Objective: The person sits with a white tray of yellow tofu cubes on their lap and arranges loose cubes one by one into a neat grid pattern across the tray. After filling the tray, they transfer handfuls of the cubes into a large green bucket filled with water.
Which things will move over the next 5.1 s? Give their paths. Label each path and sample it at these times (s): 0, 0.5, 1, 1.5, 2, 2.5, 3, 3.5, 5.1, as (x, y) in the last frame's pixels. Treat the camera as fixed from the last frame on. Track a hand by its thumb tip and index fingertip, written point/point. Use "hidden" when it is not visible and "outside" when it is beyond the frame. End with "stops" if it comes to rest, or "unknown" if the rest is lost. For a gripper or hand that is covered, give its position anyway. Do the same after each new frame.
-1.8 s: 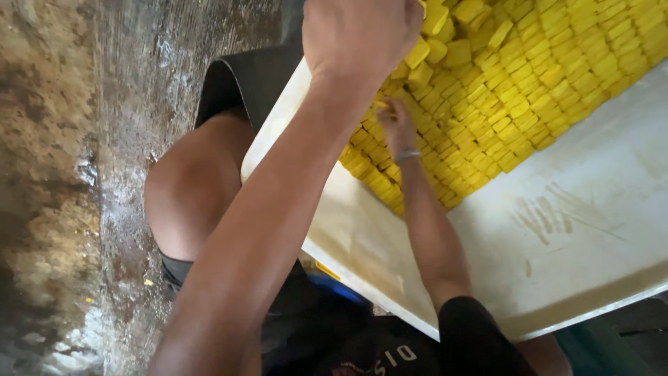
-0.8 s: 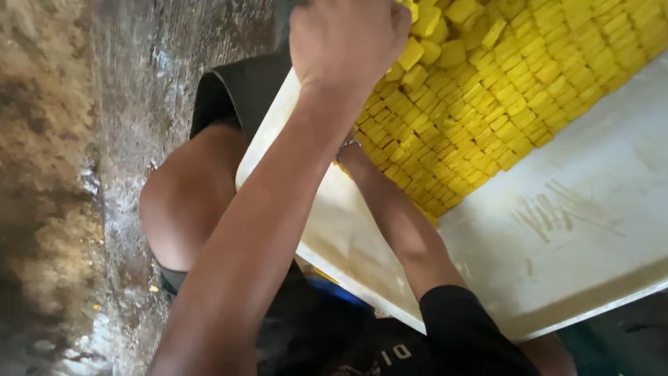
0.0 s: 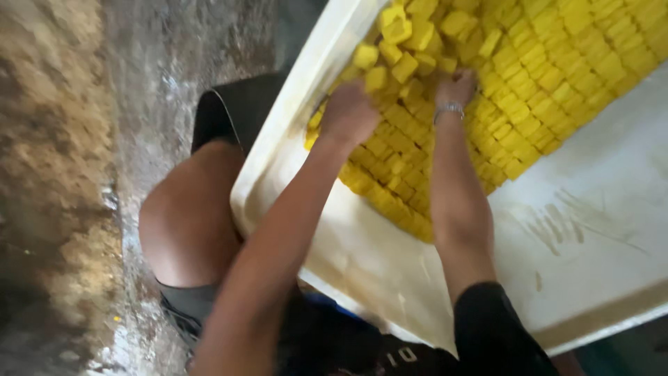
yellow tofu cube: (490, 43) (490, 43) (490, 43) (490, 43) (490, 43) (484, 42) (465, 1) (413, 36) hidden
left hand: (366, 109)/(366, 103) (346, 133)/(320, 123) (351, 153)/(332, 138) (372, 182)/(366, 161) outside outside outside outside unknown
right hand: (444, 73)/(453, 67) (357, 115)/(361, 98) (309, 134)/(311, 126) (319, 130)/(305, 128) (308, 131)/(306, 118) (470, 43)/(486, 38) (448, 48)/(436, 20) (412, 50)/(414, 21) (447, 207)/(444, 171)

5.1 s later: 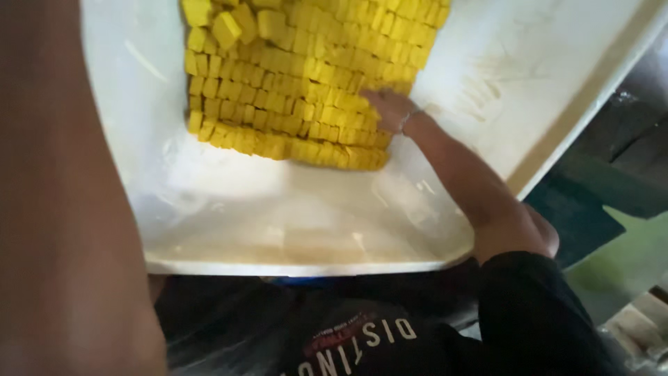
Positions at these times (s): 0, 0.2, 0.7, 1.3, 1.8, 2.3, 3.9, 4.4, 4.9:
yellow tofu cube: (271, 25) (271, 25) (271, 25) (280, 26) outside outside (341, 134) (333, 140) (332, 135)
right hand: (379, 125)/(358, 91) (381, 141)/(364, 121) (355, 144)/(360, 124) (274, 29)/(289, 25) (298, 2)/outside outside (346, 142)/(337, 122) (346, 156)/(328, 133) (294, 38)/(298, 24)

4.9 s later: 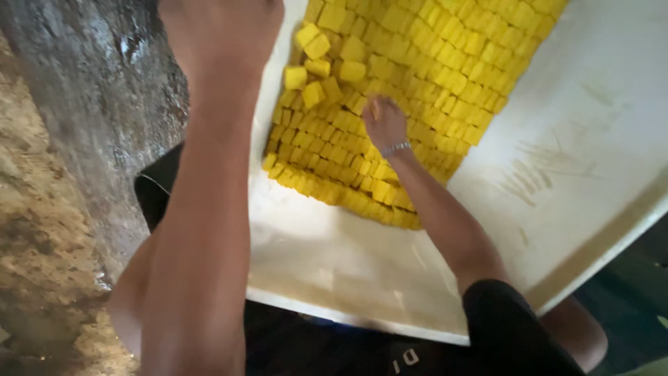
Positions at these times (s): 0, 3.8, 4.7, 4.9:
yellow tofu cube: hidden hidden (368, 31) (397, 62)
right hand: (365, 105)/(370, 95) (332, 119)/(339, 99) (357, 40)/(365, 22) (386, 64)/(404, 43)

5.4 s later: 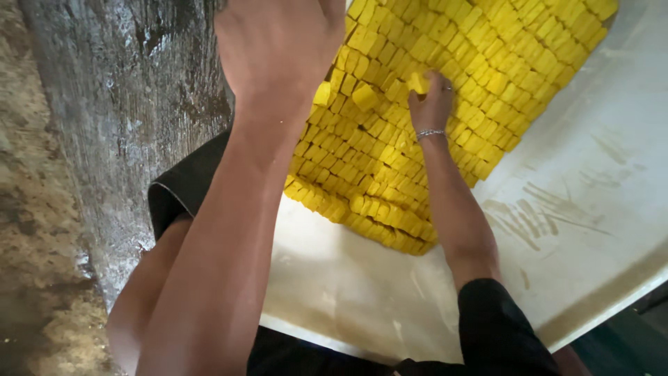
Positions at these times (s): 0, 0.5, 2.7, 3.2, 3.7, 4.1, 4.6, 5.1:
yellow tofu cube: (417, 82) (353, 81) (334, 178) hidden hidden hidden hidden hidden
yellow tofu cube: (364, 97) (347, 101) hidden hidden hidden hidden hidden hidden
left hand: outside/(300, 12) outside unknown
right hand: (405, 90)/(419, 69) (344, 102)/(345, 79) (343, 200)/(333, 183) (392, 193)/(390, 187) (473, 203)/(475, 189) (597, 363)/(605, 356) (487, 311)/(490, 306) (477, 306)/(481, 299)

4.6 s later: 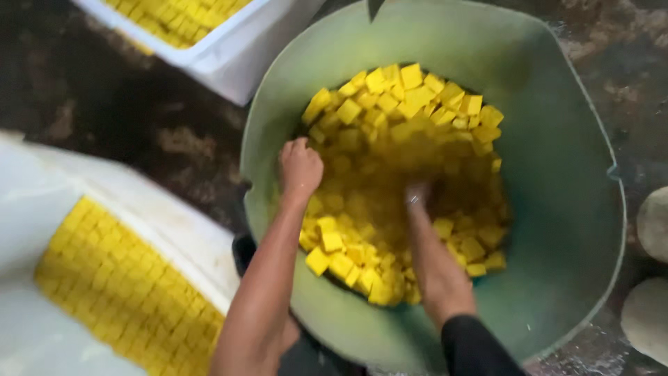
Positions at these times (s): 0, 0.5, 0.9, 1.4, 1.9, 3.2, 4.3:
handful of yellow tofu cubes: hidden hidden hidden hidden (374, 179) (373, 197) (259, 139)
left hand: (313, 142)/(307, 132) (338, 120)/(323, 116) (355, 117)/(345, 125) (363, 127)/(355, 136) (371, 143)/(367, 148) (371, 160)/(367, 168) (214, 102)/(262, 112)
right hand: (414, 167)/(411, 161) (403, 182)/(398, 175) (416, 176)/(408, 168) (417, 174)/(407, 167) (420, 175)/(408, 168) (414, 180)/(396, 174) (287, 82)/(239, 93)

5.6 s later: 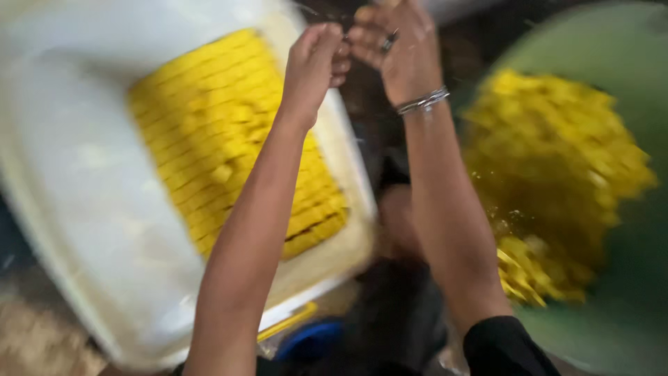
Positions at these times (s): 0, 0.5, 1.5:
left hand: (335, 37)/(341, 39) (493, 123)/(476, 116) (487, 133)/(464, 122)
right hand: (398, 18)/(383, 14) (530, 170)/(522, 172) (508, 178)/(497, 175)

